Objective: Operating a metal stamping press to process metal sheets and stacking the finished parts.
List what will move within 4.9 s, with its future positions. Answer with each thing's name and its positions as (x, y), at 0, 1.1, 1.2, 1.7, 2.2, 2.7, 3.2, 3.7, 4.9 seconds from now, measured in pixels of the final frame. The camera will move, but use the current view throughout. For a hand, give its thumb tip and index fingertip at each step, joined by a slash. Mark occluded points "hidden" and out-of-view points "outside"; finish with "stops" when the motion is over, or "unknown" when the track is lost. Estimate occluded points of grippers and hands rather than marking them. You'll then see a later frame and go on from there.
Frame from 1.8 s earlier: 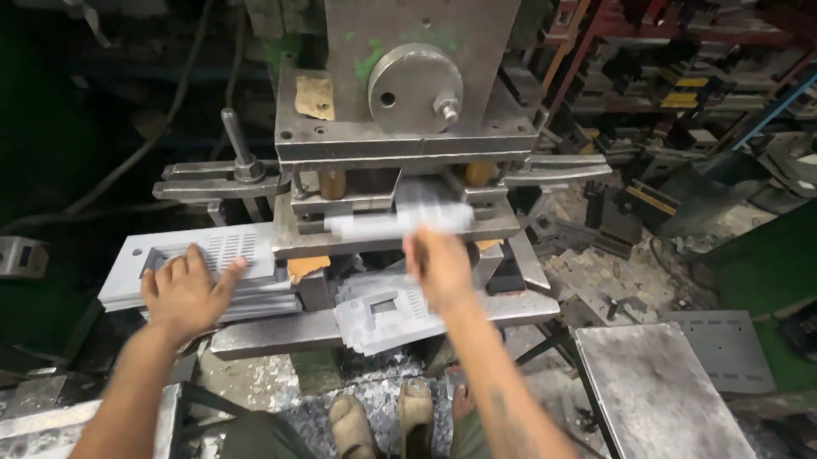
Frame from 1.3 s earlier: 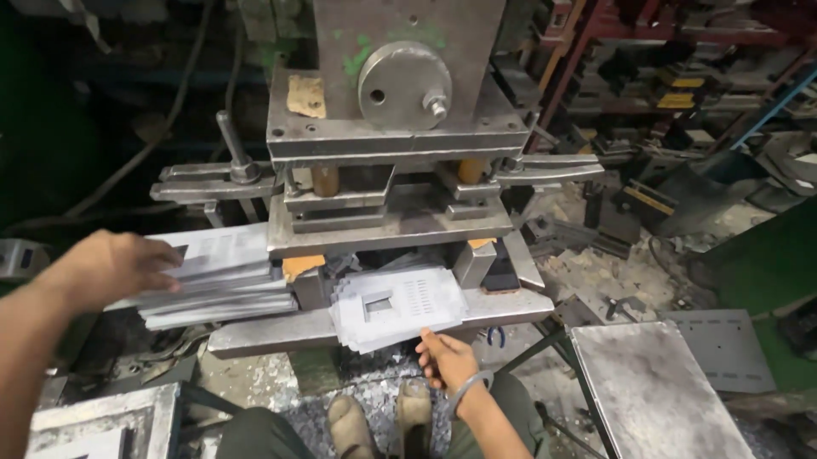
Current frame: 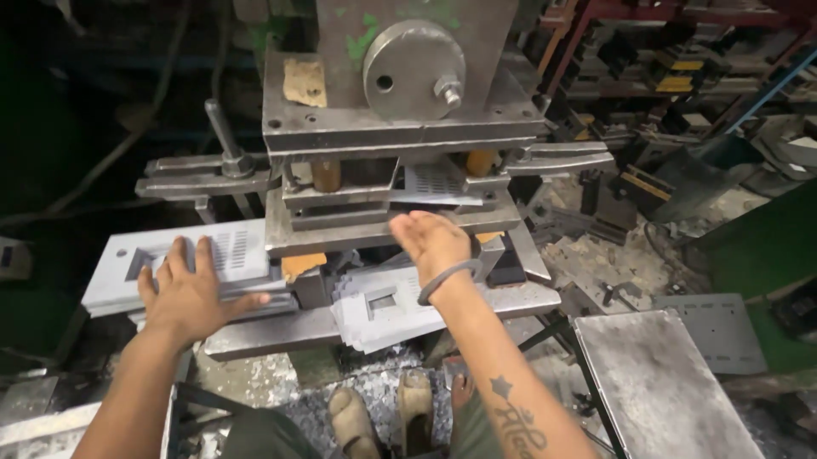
slotted grey metal plate: (431, 186) (424, 181) (425, 179) (414, 188) (395, 285) (397, 309) stops
slotted grey metal plate: (181, 260) (181, 260) (181, 260) (181, 260) (180, 260) (148, 316) (391, 261) (398, 197) (419, 181)
left hand: (268, 301)/(200, 242) (269, 300)/(200, 244) (270, 300)/(199, 244) (266, 298)/(198, 241) (186, 299)/(194, 246) (131, 368)/(148, 327) (303, 302)/(278, 253) (267, 304)/(207, 242) (271, 301)/(205, 243)
right hand: (424, 221)/(416, 213) (413, 199)/(403, 197) (413, 199)/(403, 196) (417, 195)/(408, 189) (424, 311)/(422, 315) (380, 372)/(375, 374) (422, 290)/(415, 277) (407, 214)/(396, 211) (421, 198)/(412, 188)

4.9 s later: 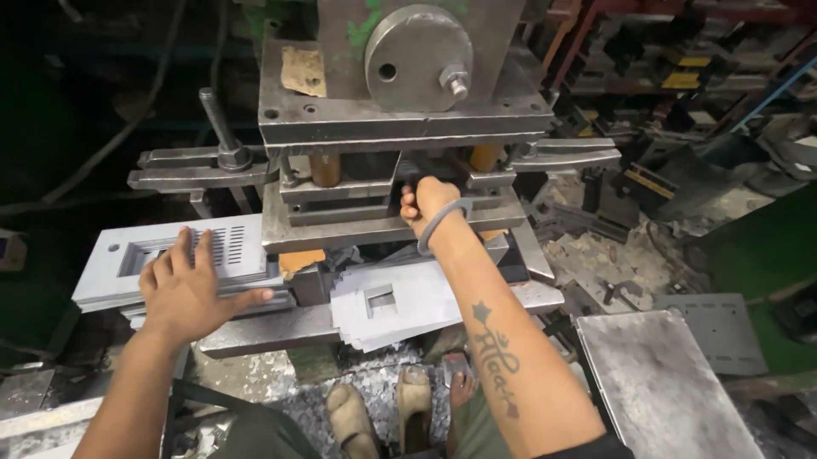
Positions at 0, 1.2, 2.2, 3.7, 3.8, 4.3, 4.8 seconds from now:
slotted grey metal plate: (421, 176) (418, 183) (399, 296) stops
slotted grey metal plate: (175, 256) (175, 256) (148, 319) (425, 177) (425, 174) (425, 174) (425, 182)
left hand: (269, 297)/(202, 237) (267, 296)/(202, 234) (140, 362)/(158, 303) (250, 311)/(184, 244) stops
right hand: (423, 193)/(413, 183) (422, 186)/(411, 182) (376, 377)/(366, 375) (425, 192)/(416, 187) stops

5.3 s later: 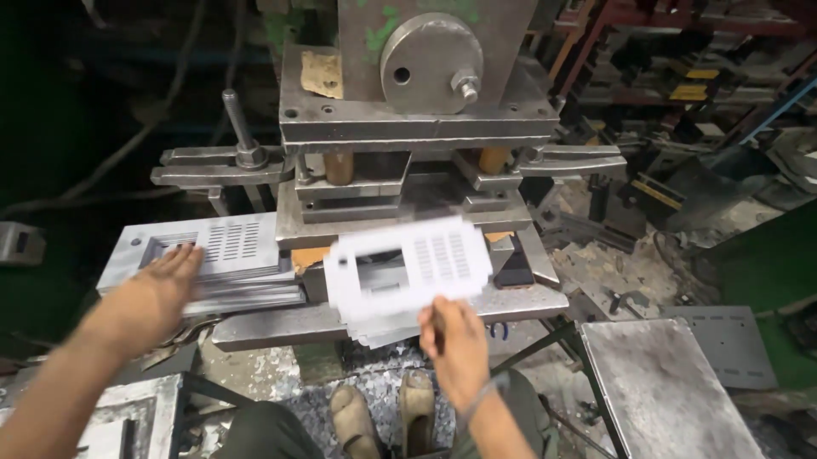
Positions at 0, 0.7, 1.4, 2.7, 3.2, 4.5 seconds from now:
slotted grey metal plate: (407, 268) (407, 295) stops
slotted grey metal plate: (193, 250) (201, 267) (276, 377) (432, 177) stops
left hand: (197, 292)/(193, 248) (185, 308)/(184, 281) (229, 445)/(240, 397) (242, 300)/(214, 245) (247, 301)/(215, 246) (241, 293)/(212, 241)
right hand: (436, 296)/(438, 306) (415, 338)/(407, 361) (337, 418)/(325, 383) (426, 192)/(412, 189) (422, 194)/(415, 188) (421, 186)/(414, 194)

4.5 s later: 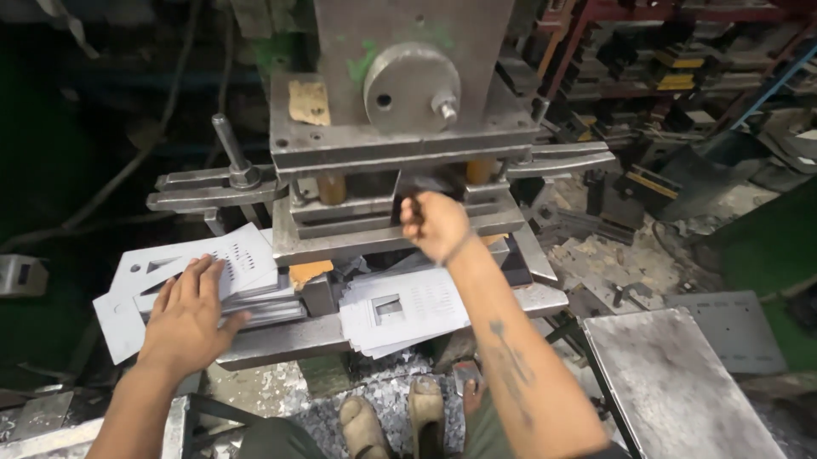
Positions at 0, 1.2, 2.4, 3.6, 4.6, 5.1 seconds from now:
slotted grey metal plate: (429, 189) (406, 308) (406, 308) hidden hidden hidden
slotted grey metal plate: (186, 287) (415, 241) (426, 188) (403, 293) (403, 306) (403, 306)
slotted grey metal plate: hidden (197, 273) (197, 273) (195, 273) (182, 281) (185, 294)
left hand: (245, 314)/(214, 265) (273, 305)/(206, 256) (259, 320)/(190, 274) (149, 278)/(105, 280) (80, 330)/(75, 335) (92, 371)/(118, 340)
right hand: (415, 198)/(409, 206) (460, 249)/(454, 244) (418, 207)/(407, 202) (438, 320)/(433, 324) (423, 383)/(414, 406) (414, 379)/(404, 395)

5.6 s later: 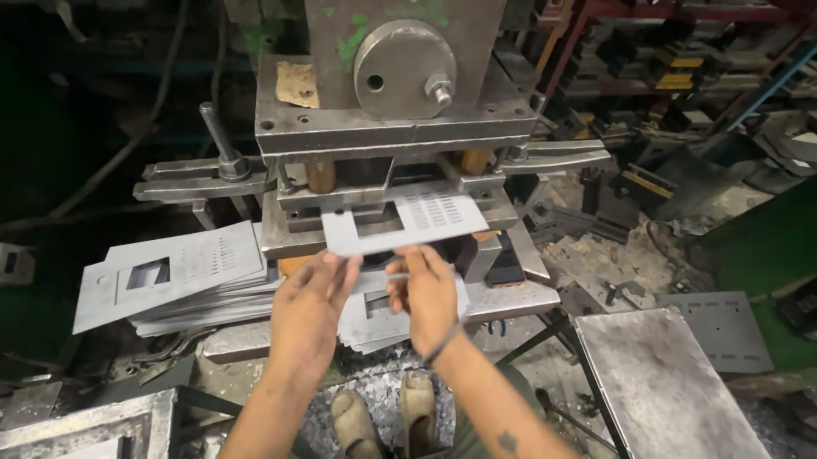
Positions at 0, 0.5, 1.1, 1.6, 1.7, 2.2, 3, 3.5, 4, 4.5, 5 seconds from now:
slotted grey metal plate: (403, 219) (414, 178) (420, 179) (416, 183) (416, 185) (395, 287) (394, 300) stops
slotted grey metal plate: (170, 273) (170, 273) (170, 273) (170, 273) (170, 273) (170, 273) (120, 298) (353, 260) (414, 174) stops
left hand: (327, 264)/(334, 258) (219, 252)/(194, 241) (227, 267)/(193, 248) (228, 264)/(195, 246) (228, 263)/(196, 247) (220, 269)/(191, 251) (4, 348)/(35, 360) (251, 277)/(279, 277) (277, 253)/(290, 245) (217, 277)/(184, 260) (216, 280)/(185, 262)
right hand: (410, 254)/(397, 248) (407, 199)/(395, 198) (414, 201)/(404, 191) (418, 202)/(409, 190) (419, 200)/(412, 190) (424, 316)/(425, 321) (412, 347)/(404, 367) (387, 328)/(372, 315) (403, 198)/(390, 197) (416, 198)/(405, 191) (414, 194)/(404, 190)

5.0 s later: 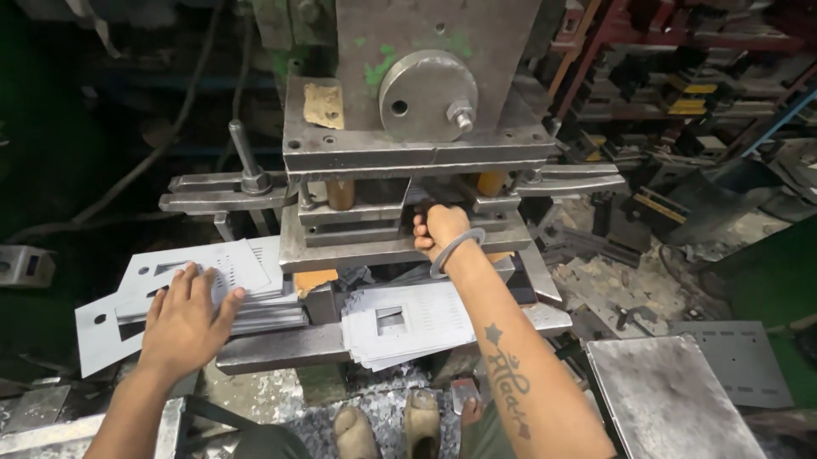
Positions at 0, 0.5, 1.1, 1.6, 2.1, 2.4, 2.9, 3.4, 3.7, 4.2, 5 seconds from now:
slotted grey metal plate: (435, 198) (434, 205) (412, 308) (405, 319) (405, 319) (405, 319) (405, 319) (405, 319) (405, 319) hidden hidden
slotted grey metal plate: (171, 302) (171, 302) (165, 298) (385, 262) (427, 198) (429, 201) (433, 204) (428, 208) (409, 229) (408, 315) (409, 320)
slotted grey metal plate: hidden hidden (193, 276) (193, 276) (193, 276) (192, 282) (196, 279) (188, 276) (177, 282) (90, 281) (432, 201)
left hand: (235, 292)/(206, 273) (234, 291)/(204, 270) (78, 360)/(91, 364) (305, 295)/(314, 281) (263, 272)/(278, 262) (177, 281)/(125, 281) (152, 292)/(107, 296) (87, 311)/(95, 319) (69, 318)/(77, 342) (7, 337)/(27, 326) (300, 284)/(313, 272)
right hand: (430, 214)/(421, 209) (434, 214)/(422, 206) (440, 336)/(436, 337) (425, 321)/(413, 311) (417, 221)/(400, 223) (432, 224)/(419, 213) (426, 221)/(413, 215) (419, 209)/(410, 206) (429, 234)/(425, 246) (428, 339)/(418, 360) (419, 219)/(406, 231)

